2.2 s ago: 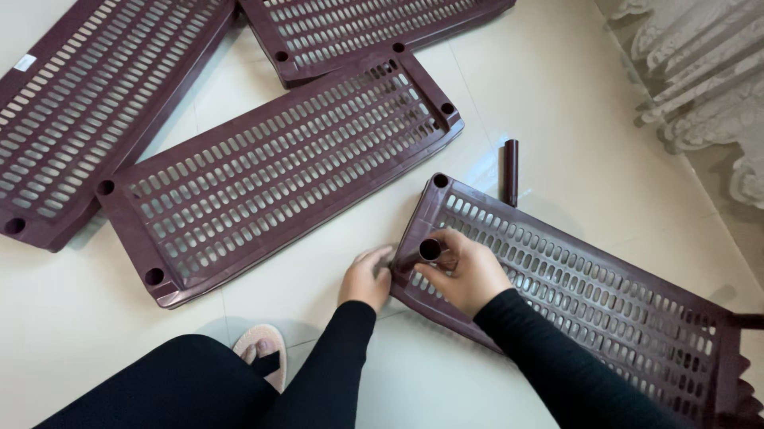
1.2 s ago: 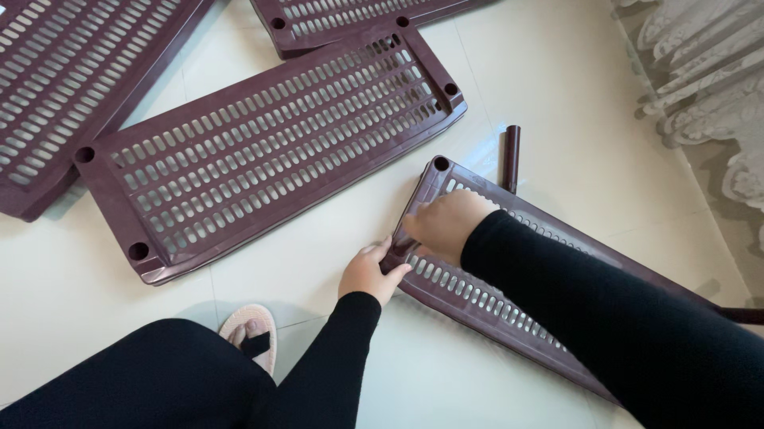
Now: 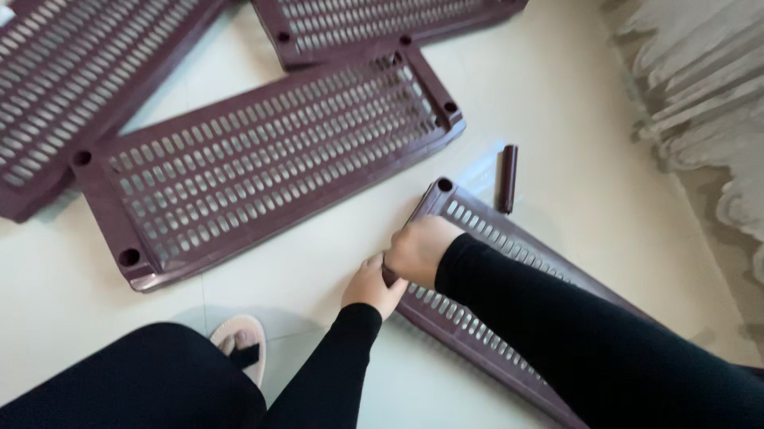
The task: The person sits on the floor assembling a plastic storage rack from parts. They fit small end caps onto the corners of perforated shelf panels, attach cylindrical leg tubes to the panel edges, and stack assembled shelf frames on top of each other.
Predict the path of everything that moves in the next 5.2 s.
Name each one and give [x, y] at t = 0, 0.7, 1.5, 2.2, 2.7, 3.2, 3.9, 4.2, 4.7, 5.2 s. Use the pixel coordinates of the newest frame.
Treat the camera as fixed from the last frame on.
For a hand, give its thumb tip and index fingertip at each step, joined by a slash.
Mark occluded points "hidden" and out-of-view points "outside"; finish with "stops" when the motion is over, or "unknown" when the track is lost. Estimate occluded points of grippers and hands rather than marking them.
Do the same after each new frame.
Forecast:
maroon plastic leg tube: [393, 269] [417, 253] [396, 247] hidden hidden [400, 320] stops
maroon plastic leg tube: [507, 179] [507, 179] [507, 179] [507, 179] [507, 179] [507, 179] [498, 166] [505, 161] [549, 136] [618, 147]
left hand: [405, 278]/[388, 256] [395, 281]/[374, 234] [367, 259]/[365, 243] [451, 119]/[442, 93] [518, 149]/[494, 120] [502, 154]/[487, 153] [488, 164]/[487, 162] [492, 159]/[491, 150] [526, 138]/[528, 119] [573, 131]/[579, 103]
right hand: [407, 264]/[411, 265] [393, 273]/[398, 208] [349, 251]/[365, 238] [650, 221]/[628, 199] [647, 228]/[624, 211] [560, 190]/[552, 181] [492, 167]/[494, 157] [497, 163]/[499, 151] [535, 148]/[543, 123] [589, 158]/[604, 122]

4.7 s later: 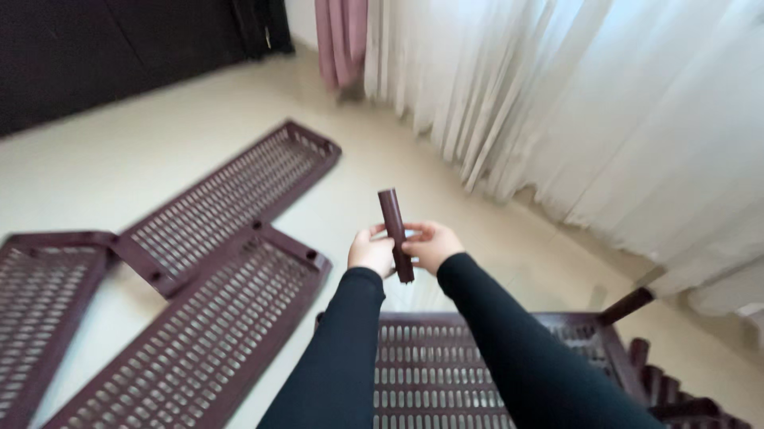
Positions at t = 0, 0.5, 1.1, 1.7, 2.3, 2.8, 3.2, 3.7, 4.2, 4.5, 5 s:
maroon plastic leg tube: [396, 236] [400, 234] [404, 271] [392, 305] [388, 337] [363, 332] [365, 333] [349, 336] [351, 340] [344, 353] [345, 355]
left hand: [392, 239]/[388, 223] [389, 238]/[385, 215] [393, 280]/[392, 249] [327, 344]/[312, 328] [345, 420]/outside [333, 355]/[326, 343] [342, 346]/[337, 341] [340, 353]/[343, 341] [345, 351]/[347, 339] [358, 359]/[347, 350] [358, 362]/[357, 351]
right hand: [399, 244]/[396, 222] [410, 250]/[408, 219] [407, 288]/[407, 249] [383, 322]/[386, 288] [378, 343]/[384, 317] [357, 348]/[357, 322] [360, 348]/[355, 321] [348, 351]/[338, 332] [355, 360]/[330, 310] [361, 356]/[325, 339] [336, 351]/[349, 337]

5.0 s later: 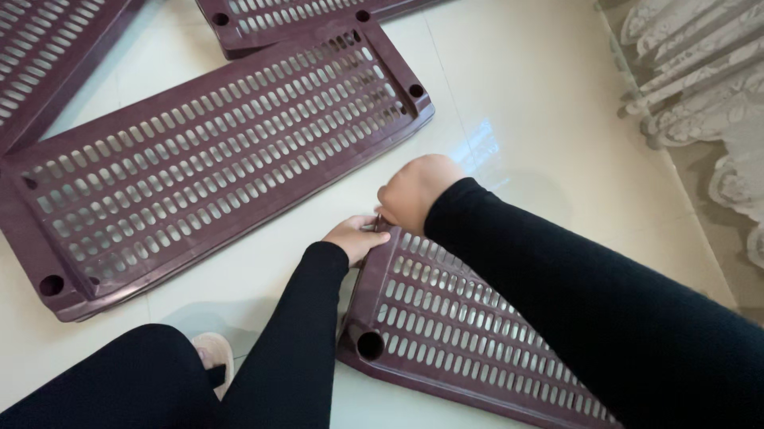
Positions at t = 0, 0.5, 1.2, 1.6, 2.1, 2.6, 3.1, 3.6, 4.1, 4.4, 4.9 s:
maroon plastic leg tube: [365, 344] [365, 344] [365, 344] [302, 288] [312, 226] [337, 239] stops
maroon plastic leg tube: [384, 219] [390, 217] [343, 162] [327, 149] [356, 116] [389, 137] stops
maroon perforated shelf panel with legs: [525, 340] [525, 340] [525, 340] [459, 315] [473, 287] [499, 295] stops
left hand: [391, 232]/[390, 220] [395, 232]/[385, 218] [345, 180]/[338, 179] [287, 252]/[275, 242] [312, 200]/[284, 189] [370, 119]/[360, 92] [376, 56]/outside [278, 203]/[278, 154] [168, 191]/[215, 163] [200, 215]/[284, 200] [221, 270]/[314, 246]
right hand: [388, 213]/[406, 206] [398, 187]/[411, 199] [672, 404]/[667, 359] outside/[650, 396] [643, 394]/[639, 373] [668, 396]/[690, 367] outside outside outside outside/[656, 412] outside/[589, 419]

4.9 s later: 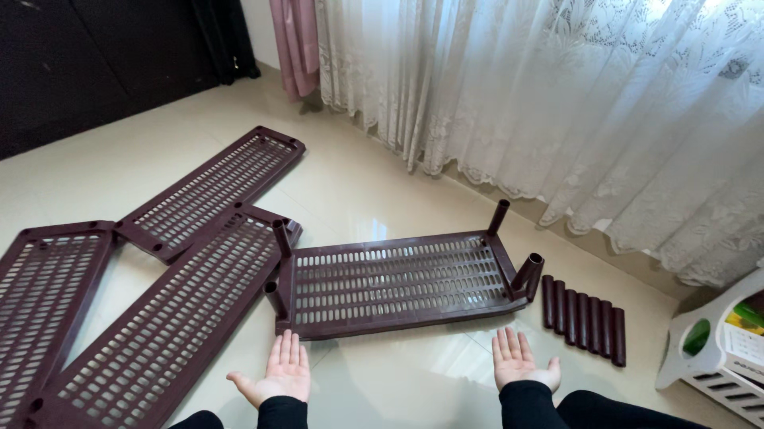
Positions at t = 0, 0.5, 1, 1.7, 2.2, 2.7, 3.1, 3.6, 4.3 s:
maroon perforated shelf panel: [167, 324] [167, 324] [192, 335] [177, 309] [193, 191] [359, 140] [423, 118] [378, 163] [397, 123]
left hand: [223, 370]/[282, 334] [265, 311]/[253, 317] [215, 334]/[233, 346] [209, 296]/[204, 292] [216, 201]/[211, 195] [355, 174]/[354, 169] [216, 132]/[259, 151] [307, 206]/[310, 197] [318, 172]/[317, 162]
right hand: [561, 355]/[519, 328] [411, 260]/[405, 255] [342, 305]/[334, 306] [348, 295]/[340, 295] [401, 148]/[390, 162] [535, 139]/[514, 141] [591, 118]/[580, 116] [553, 184]/[543, 176] [581, 162]/[571, 153]

